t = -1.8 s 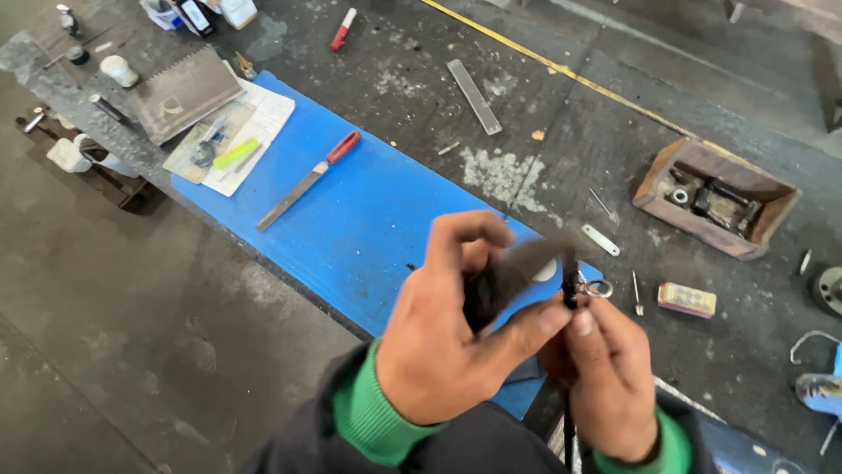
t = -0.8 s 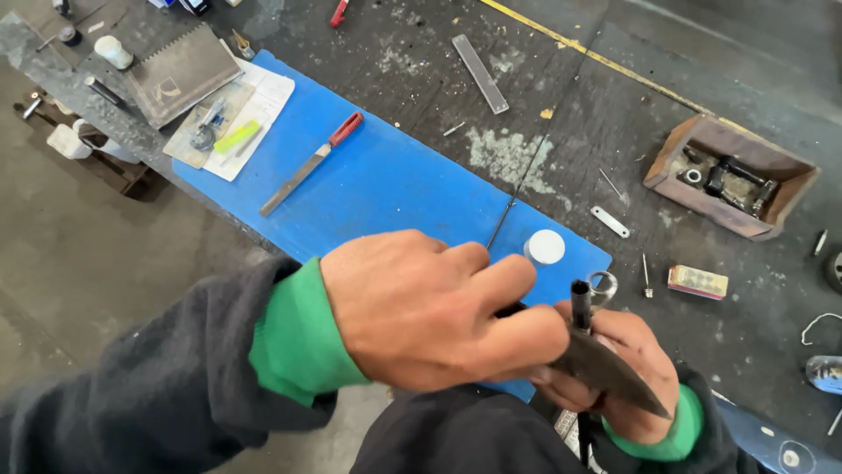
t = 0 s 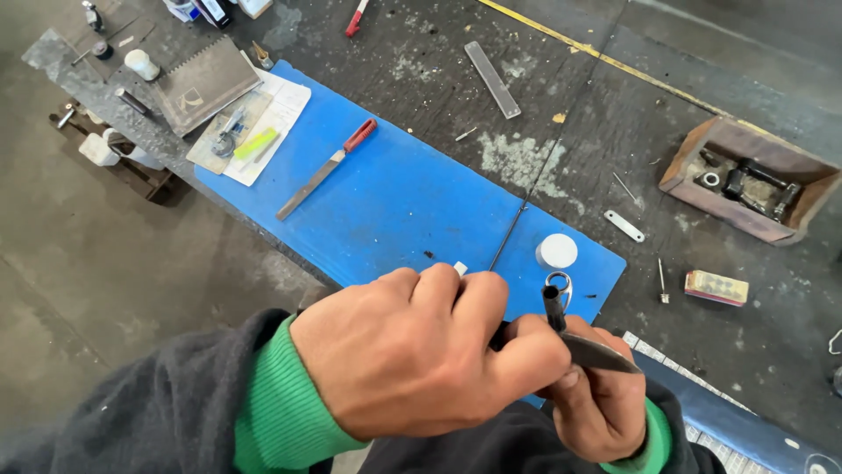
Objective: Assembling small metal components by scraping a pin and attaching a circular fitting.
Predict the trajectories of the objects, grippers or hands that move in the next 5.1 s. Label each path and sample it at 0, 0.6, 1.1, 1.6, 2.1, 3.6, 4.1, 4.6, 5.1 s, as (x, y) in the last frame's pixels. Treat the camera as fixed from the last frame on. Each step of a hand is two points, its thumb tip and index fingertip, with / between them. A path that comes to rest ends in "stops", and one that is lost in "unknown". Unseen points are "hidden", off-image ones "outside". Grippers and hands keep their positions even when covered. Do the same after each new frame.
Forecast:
knife with dark handle: (555, 345) (540, 352) (541, 343) (525, 337) (524, 350) (504, 280) (500, 268) (497, 278) (493, 292)
black rod with metal ring guide: (558, 323) (543, 320) (549, 314) (543, 312) (553, 320) (571, 345) (556, 319) (566, 335) (555, 353)
left hand: (512, 329)/(502, 326) (518, 356)/(485, 332) (520, 343)/(479, 335) (517, 351)/(469, 333) (529, 388)/(484, 332) (547, 334)/(541, 245) (532, 312)/(528, 246) (543, 327)/(528, 259) (539, 337)/(532, 279)
right hand: (562, 367)/(539, 358) (568, 376)/(533, 309) (557, 365)/(532, 353) (559, 348)/(528, 334) (572, 364)/(542, 320) (568, 366)/(564, 358) (561, 341)/(564, 331) (589, 346)/(563, 350) (562, 365)/(539, 377)

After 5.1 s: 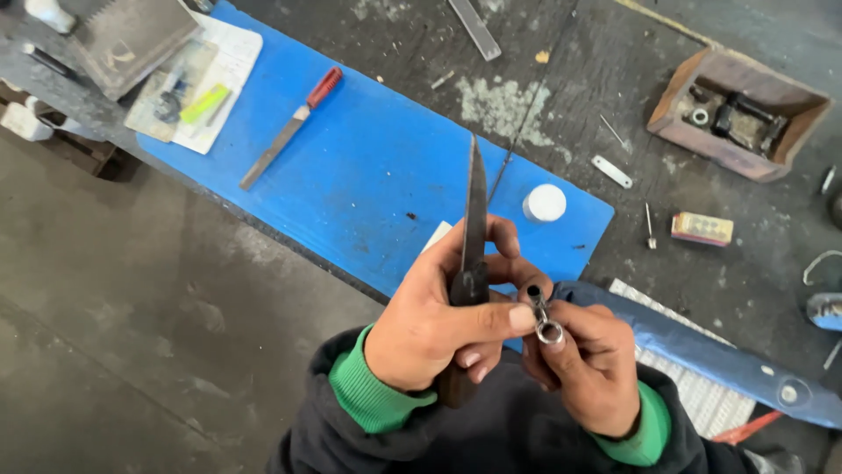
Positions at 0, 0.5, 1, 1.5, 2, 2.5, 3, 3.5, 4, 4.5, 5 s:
knife with dark handle: (471, 267) (475, 262) (477, 263) (469, 255) (470, 262) (506, 259) (487, 234) (457, 281) (451, 260) (550, 281) (609, 328)
black rod with metal ring guide: (542, 324) (549, 304) (548, 293) (539, 262) (571, 282) (581, 307) (568, 236) (570, 197) (608, 285) (647, 317) (654, 317)
left hand: (526, 317)/(514, 247) (529, 299)/(510, 256) (526, 292)/(502, 247) (528, 267)/(492, 241) (524, 275)/(493, 243) (558, 300)/(540, 255) (548, 244)/(507, 226) (529, 261)/(474, 250) (505, 258)/(481, 238) (597, 295)/(585, 239) (642, 365)/(590, 284)
right hand: (549, 332)/(526, 343) (556, 317)/(527, 315) (556, 303)/(529, 315) (543, 278)/(521, 285) (569, 292)/(556, 298) (606, 310)/(552, 338) (577, 257)/(532, 278) (565, 222)/(552, 250) (619, 296)/(579, 299) (664, 330)/(626, 315) (663, 328)/(658, 314)

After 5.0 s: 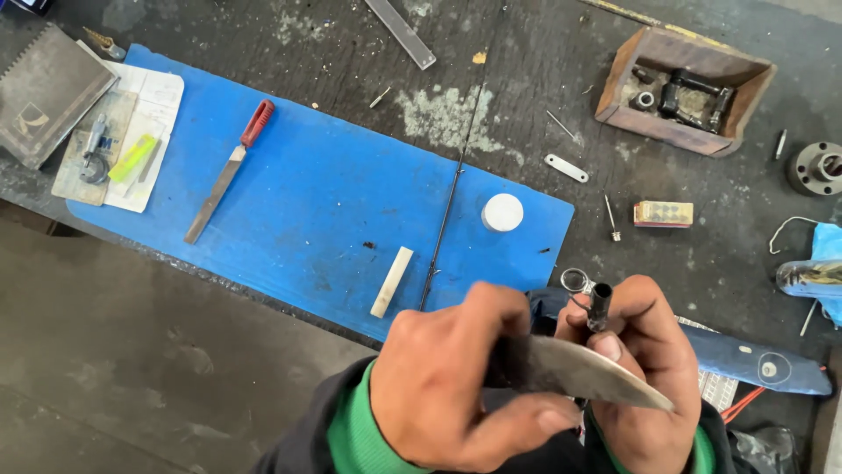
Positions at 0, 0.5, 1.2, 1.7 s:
knife with dark handle: (533, 363) (532, 351) (532, 352) (523, 347)
left hand: (564, 402)/(513, 317) (583, 397)/(493, 345) (576, 393)/(494, 350) (567, 391)/(485, 348)
right hand: (605, 336)/(600, 320) (615, 376)/(600, 333) stops

